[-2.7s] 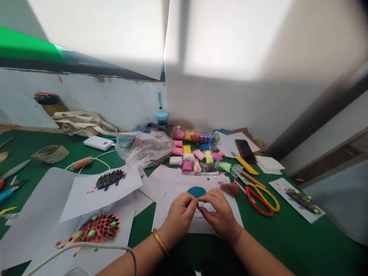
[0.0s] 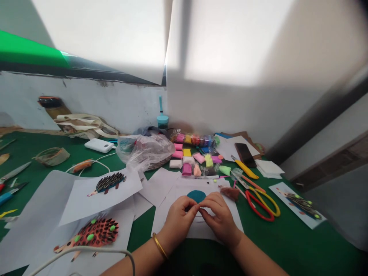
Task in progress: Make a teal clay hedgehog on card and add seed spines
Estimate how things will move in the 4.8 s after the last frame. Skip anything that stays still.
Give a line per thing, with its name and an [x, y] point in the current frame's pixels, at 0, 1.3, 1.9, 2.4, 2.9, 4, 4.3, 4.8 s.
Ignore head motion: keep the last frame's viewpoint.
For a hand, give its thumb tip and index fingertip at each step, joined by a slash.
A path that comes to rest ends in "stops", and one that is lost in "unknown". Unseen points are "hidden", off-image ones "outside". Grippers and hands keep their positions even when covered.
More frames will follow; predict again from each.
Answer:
left hand: [199, 204]/[198, 210] [197, 208]/[206, 209] [195, 200]/[205, 207] [202, 206]/[204, 211] stops
right hand: [202, 208]/[198, 208] [203, 209]/[203, 202] [203, 207]/[203, 199] [204, 209]/[203, 196] [203, 206]/[201, 194] [203, 216]/[201, 197] [203, 207]/[201, 196] [201, 208]/[200, 196]

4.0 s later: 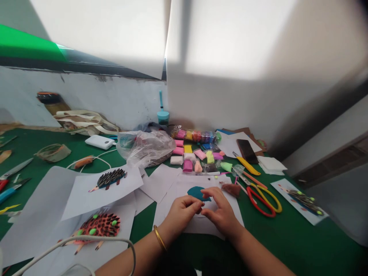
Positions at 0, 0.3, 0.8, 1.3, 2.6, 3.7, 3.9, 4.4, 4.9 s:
small brown clay leg piece: [201, 209] [202, 206] [200, 205] [200, 204] [199, 204] [202, 203] stops
right hand: [204, 211]/[201, 193] [204, 203]/[202, 192] [202, 204]/[201, 192] [202, 207]/[200, 198] [202, 206]/[201, 204] [206, 203]/[204, 204] [206, 203]/[205, 207] [207, 203]/[203, 204] [204, 203]/[204, 207]

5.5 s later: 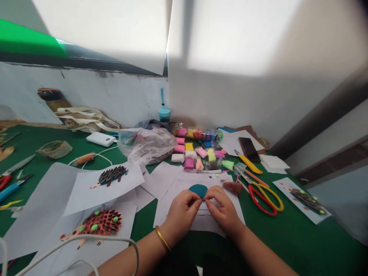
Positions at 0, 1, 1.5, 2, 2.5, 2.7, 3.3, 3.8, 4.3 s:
left hand: [200, 201]/[200, 204] [201, 202]/[201, 205] [202, 202]/[201, 205] [201, 202]/[201, 205] [201, 200]/[203, 203] [200, 204]/[202, 207] [204, 221]/[201, 222] [202, 219]/[200, 219] [204, 220]/[204, 213]
right hand: [207, 200]/[206, 203] [208, 200]/[205, 203] [206, 201]/[204, 203] [206, 200]/[206, 205] [210, 197]/[210, 201] [211, 198]/[213, 203] [207, 198]/[207, 202] [208, 195]/[210, 198] [212, 208]/[204, 202]

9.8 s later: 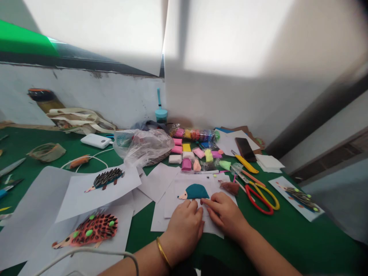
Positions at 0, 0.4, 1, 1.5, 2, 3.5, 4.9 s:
left hand: [202, 220]/[202, 214] [201, 220]/[203, 215] [204, 221]/[206, 205] [205, 224]/[205, 209] [201, 220]/[201, 215] [195, 221]/[196, 203] [197, 217]/[197, 200]

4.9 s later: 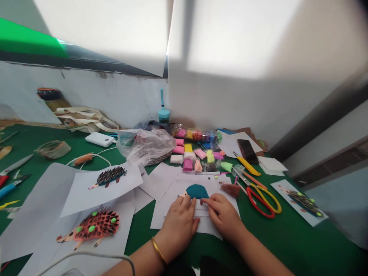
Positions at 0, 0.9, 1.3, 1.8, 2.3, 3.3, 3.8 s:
left hand: [197, 217]/[197, 200] [198, 219]/[205, 205] [195, 217]/[198, 204] [196, 219]/[196, 200] [196, 218]/[198, 198] [196, 218]/[198, 203] [195, 217]/[198, 203]

